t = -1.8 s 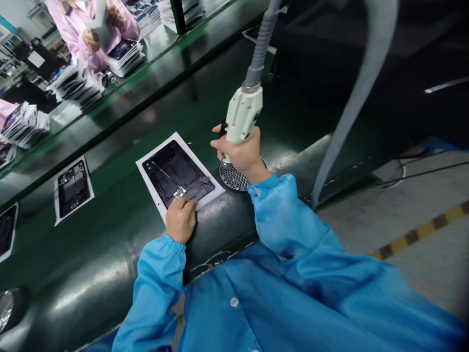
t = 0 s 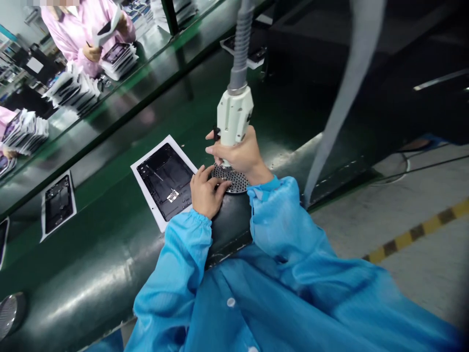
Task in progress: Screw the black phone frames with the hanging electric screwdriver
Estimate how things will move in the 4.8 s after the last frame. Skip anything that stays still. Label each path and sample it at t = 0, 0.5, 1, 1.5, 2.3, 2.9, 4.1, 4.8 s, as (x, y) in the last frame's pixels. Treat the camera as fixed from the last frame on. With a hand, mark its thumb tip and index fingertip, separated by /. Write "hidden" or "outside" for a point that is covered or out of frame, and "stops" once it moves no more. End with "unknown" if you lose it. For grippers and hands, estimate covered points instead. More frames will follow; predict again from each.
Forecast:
white hanging electric screwdriver: (234, 116) (225, 121) (224, 122) (222, 124) (232, 119) (235, 119) (182, 159) (238, 109)
black phone frame on white sheet: (168, 182) (170, 177) (171, 177) (171, 177) (173, 176) (171, 180) (158, 178) (164, 177)
left hand: (228, 181)/(224, 182) (187, 191)/(191, 190) (175, 195)/(171, 195) (176, 191)/(172, 193) (186, 200)/(184, 203) (186, 201)/(183, 203) (189, 199)/(193, 194) (186, 199)/(190, 193)
right hand: (206, 148)/(210, 141) (205, 149)/(206, 142) (205, 150)/(207, 144) (204, 150)/(206, 143) (203, 149)/(210, 143) (205, 151)/(210, 144) (165, 183)/(167, 175) (199, 142)/(210, 137)

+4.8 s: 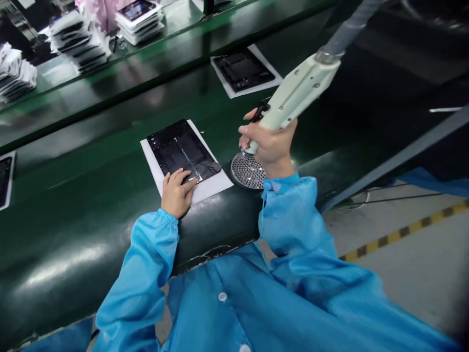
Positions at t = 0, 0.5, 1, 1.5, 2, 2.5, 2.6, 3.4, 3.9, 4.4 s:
white hanging electric screwdriver: (295, 94) (286, 98) (281, 100) (276, 101) (263, 98) (285, 93) (275, 94) (202, 139) (203, 139) (207, 136)
right hand: (237, 124)/(246, 122) (240, 121)/(248, 119) (234, 123)/(243, 122) (232, 125)/(241, 122) (226, 127)/(233, 122) (228, 127)/(238, 117) (216, 133)/(225, 125) (177, 166)/(181, 158) (175, 167)/(184, 157) (176, 161)/(185, 153)

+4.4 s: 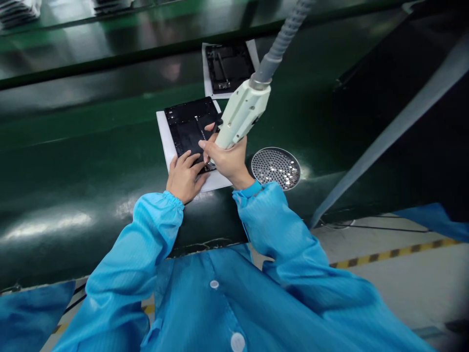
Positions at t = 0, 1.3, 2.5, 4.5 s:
white hanging electric screwdriver: (241, 115) (247, 117) (278, 110) (264, 101)
black phone frame on white sheet: (195, 132) (196, 133) (168, 135) (102, 84)
black phone frame on white sheet: (230, 66) (230, 66) (230, 66) (246, 91)
left hand: (208, 174)/(207, 163) (206, 174)/(202, 169) (127, 148)/(119, 153) (197, 150)/(199, 146)
right hand: (197, 138)/(207, 131) (203, 143)/(210, 136) (238, 132)/(252, 139) (240, 133)/(247, 128)

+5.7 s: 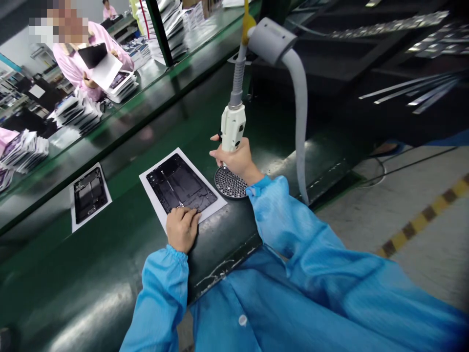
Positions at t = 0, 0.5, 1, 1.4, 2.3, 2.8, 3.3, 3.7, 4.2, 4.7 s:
white hanging electric screwdriver: (232, 128) (230, 128) (229, 130) (235, 127) (236, 125) (233, 132) (195, 166) (195, 172) (187, 169) (183, 168)
black phone frame on white sheet: (180, 188) (180, 187) (180, 187) (182, 188) (184, 188) (177, 183) (168, 185) (168, 186) (167, 184) (169, 181)
left hand: (199, 213)/(196, 210) (191, 210)/(185, 204) (180, 208)/(178, 205) (185, 209)/(187, 206) (199, 217)/(198, 208) (192, 209)/(195, 203) (198, 210)/(198, 201) (198, 210)/(199, 203) (196, 210)/(197, 202) (194, 209)/(195, 202)
right hand: (212, 152)/(212, 142) (210, 153)/(213, 144) (210, 154)/(212, 144) (208, 153)/(214, 144) (209, 153)/(214, 143) (198, 161)/(204, 151) (178, 190)/(177, 181) (179, 195)/(180, 187) (172, 194)/(183, 190) (170, 192)/(176, 183)

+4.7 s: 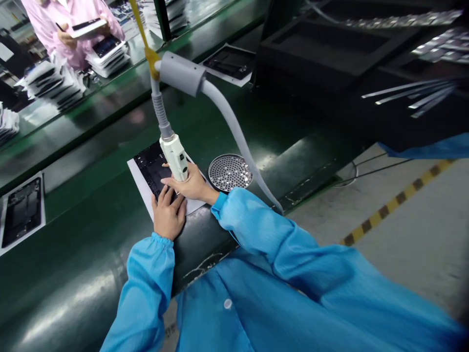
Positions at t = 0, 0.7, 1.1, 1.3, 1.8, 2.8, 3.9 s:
white hanging electric screwdriver: (175, 157) (238, 100) (232, 104) (232, 105) (232, 106) (181, 156) (198, 140)
black phone frame on white sheet: (160, 171) (169, 171) (169, 171) (169, 171) (170, 171) (166, 171) (169, 175)
right hand: (160, 183)/(167, 173) (208, 131)/(214, 118) (207, 135)/(211, 121) (207, 135)/(211, 123) (205, 135)/(210, 123) (161, 185)/(163, 172) (173, 168)/(174, 156)

